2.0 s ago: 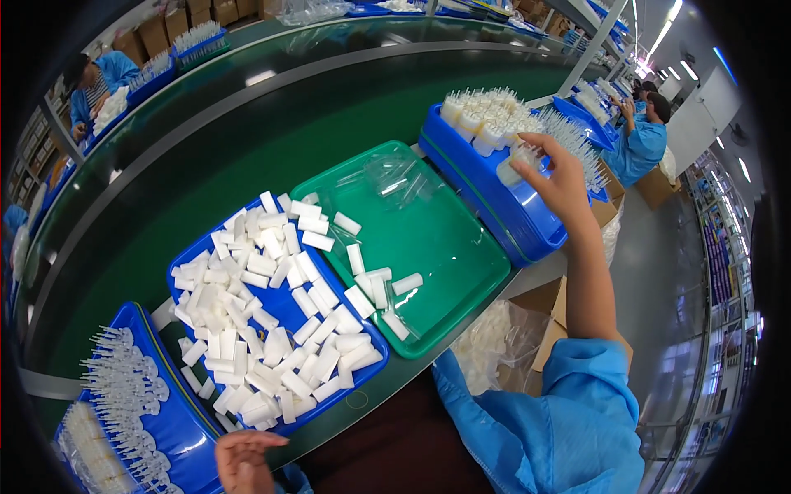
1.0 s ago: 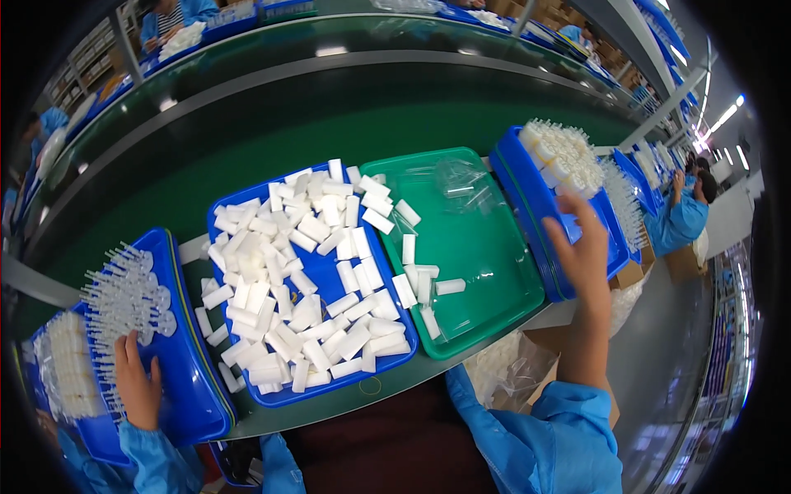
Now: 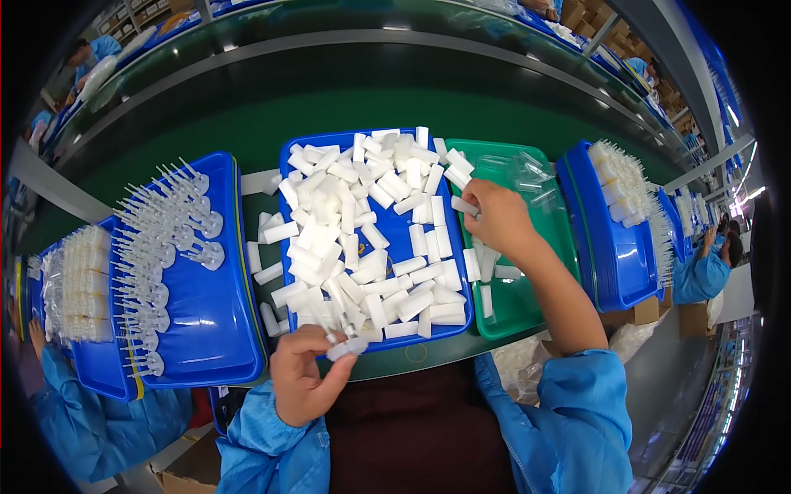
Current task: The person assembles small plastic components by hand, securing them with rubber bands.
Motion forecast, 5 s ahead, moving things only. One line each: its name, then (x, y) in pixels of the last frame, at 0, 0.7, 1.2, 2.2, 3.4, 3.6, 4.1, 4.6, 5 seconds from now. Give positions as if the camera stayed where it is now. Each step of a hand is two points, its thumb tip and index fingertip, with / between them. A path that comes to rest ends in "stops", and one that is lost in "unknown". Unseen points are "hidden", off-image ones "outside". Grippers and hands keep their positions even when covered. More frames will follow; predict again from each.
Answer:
translucent pronged plastic base: (346, 346) (371, 340) (370, 342) (377, 361) (385, 356) (389, 355) (395, 369) (399, 366) (402, 366)
white plastic sleeve: (465, 206) (462, 222) (465, 225) (416, 296) (405, 336) (409, 338) (417, 353) (417, 347) (415, 344)
left hand: (352, 360)/(328, 340) (374, 353)/(373, 334) (372, 354)/(371, 335) (362, 365)/(369, 348) (377, 360)/(379, 338) (381, 358)/(383, 339) (388, 374)/(389, 357) (394, 377)/(394, 356) (394, 375)/(403, 362)
right hand: (473, 218)/(471, 201) (470, 231)/(474, 220) (466, 238)/(472, 222) (441, 303)/(425, 297) (428, 345)/(424, 338) (429, 345)/(426, 338) (452, 352)/(452, 347) (514, 289)/(516, 276) (519, 285)/(525, 278)

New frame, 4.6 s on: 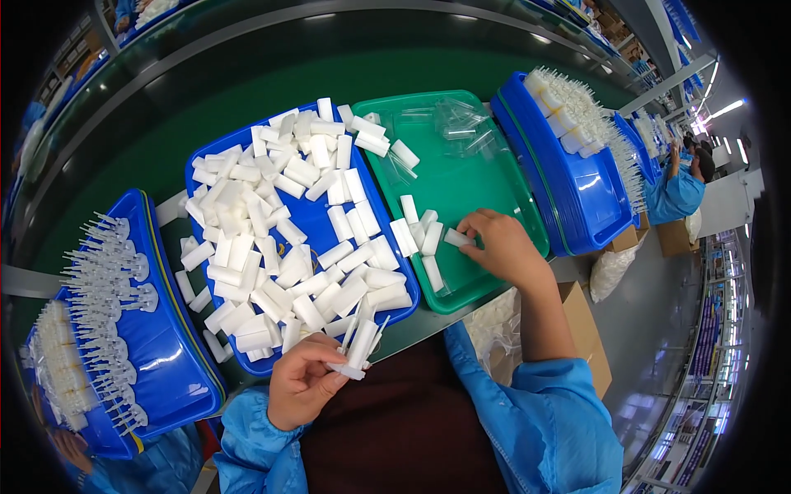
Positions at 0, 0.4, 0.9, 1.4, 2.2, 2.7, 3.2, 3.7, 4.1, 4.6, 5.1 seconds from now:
translucent pronged plastic base: (347, 368) (351, 368) (351, 365) (354, 366) (353, 367) (343, 366) (337, 374) (330, 367) (344, 361) stops
white plastic sleeve: (361, 345) (357, 342) (375, 348) (378, 354) (377, 358) (368, 356) (364, 354) (341, 341) (363, 342) stops
white plastic sleeve: (459, 238) (465, 236) (383, 280) (372, 314) (359, 344) (352, 346) (347, 352) (329, 341) (351, 343) (360, 342) (358, 341)
white plastic sleeve: (355, 258) (355, 258) (355, 258) (355, 258) (355, 258) (355, 258) (355, 258) (349, 251) (378, 269) (358, 292) (353, 300)
left hand: (346, 380)/(339, 359) (347, 377)/(349, 364) (347, 378)/(370, 376) (352, 381)/(368, 378) (351, 380)/(364, 377) (348, 374)/(341, 352) (339, 385)/(332, 362) (327, 373)/(330, 361) (347, 377)/(359, 371) (351, 377)/(364, 372) (346, 373)/(358, 367)
right hand: (468, 249)/(466, 235) (472, 245)/(476, 235) (418, 285)/(404, 280) (409, 315)/(391, 305) (393, 344)/(387, 337) (382, 344)/(384, 336) (374, 279)/(366, 258) (363, 258)/(349, 252) (384, 277)/(357, 253) (370, 290)/(354, 272) (367, 296)/(347, 278)

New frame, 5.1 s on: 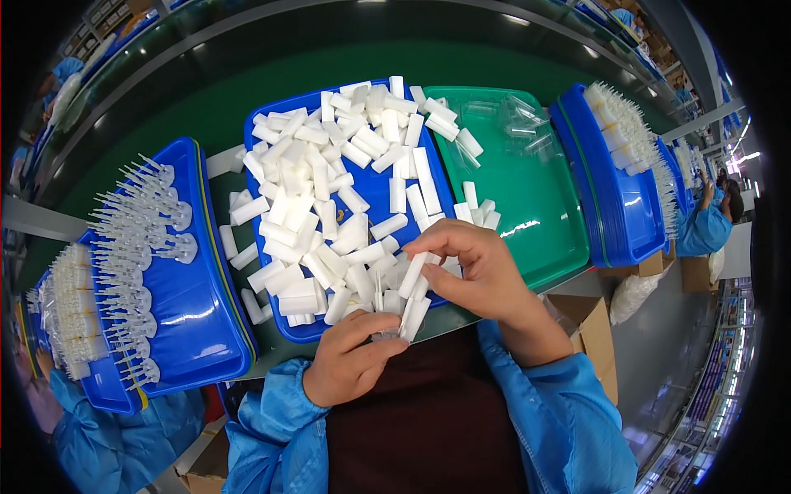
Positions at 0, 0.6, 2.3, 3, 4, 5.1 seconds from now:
translucent pronged plastic base: (387, 336) (392, 340) (381, 333) (386, 335) (389, 343) (372, 348)
white plastic sleeve: (415, 319) (416, 323) (398, 314) (404, 312) (414, 322) (392, 319)
white plastic sleeve: (409, 316) (408, 321) (392, 311) (397, 310) (402, 320) (384, 320)
white plastic sleeve: (413, 274) (414, 314) (394, 312) (400, 312) (405, 321) (378, 324)
white plastic sleeve: (388, 226) (388, 226) (387, 229) (396, 274) (403, 318) (367, 328)
left hand: (387, 349)/(404, 344) (385, 344)/(390, 330) (378, 343)/(386, 333) (381, 347)/(396, 336) (387, 346)/(389, 334) (368, 350)/(361, 347)
right hand: (427, 272)/(410, 251) (432, 299)/(415, 288) (412, 226)/(402, 218) (419, 259)/(415, 254) (421, 298)/(414, 292) (364, 247)/(350, 233)

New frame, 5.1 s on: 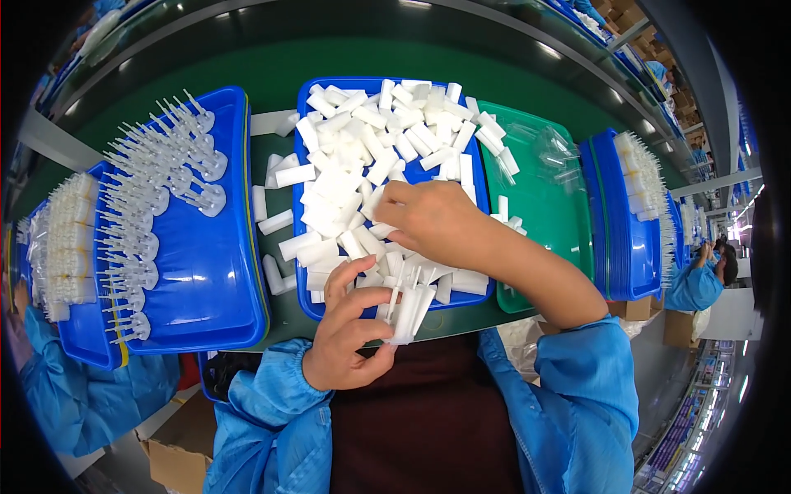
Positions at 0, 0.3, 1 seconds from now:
white plastic sleeve: (383, 230) (386, 226) (422, 214)
left hand: (388, 339)/(388, 333) (389, 336)/(389, 330) (392, 332)/(410, 331)
right hand: (399, 237)/(390, 220) (401, 234)/(389, 222) (429, 211)/(406, 192)

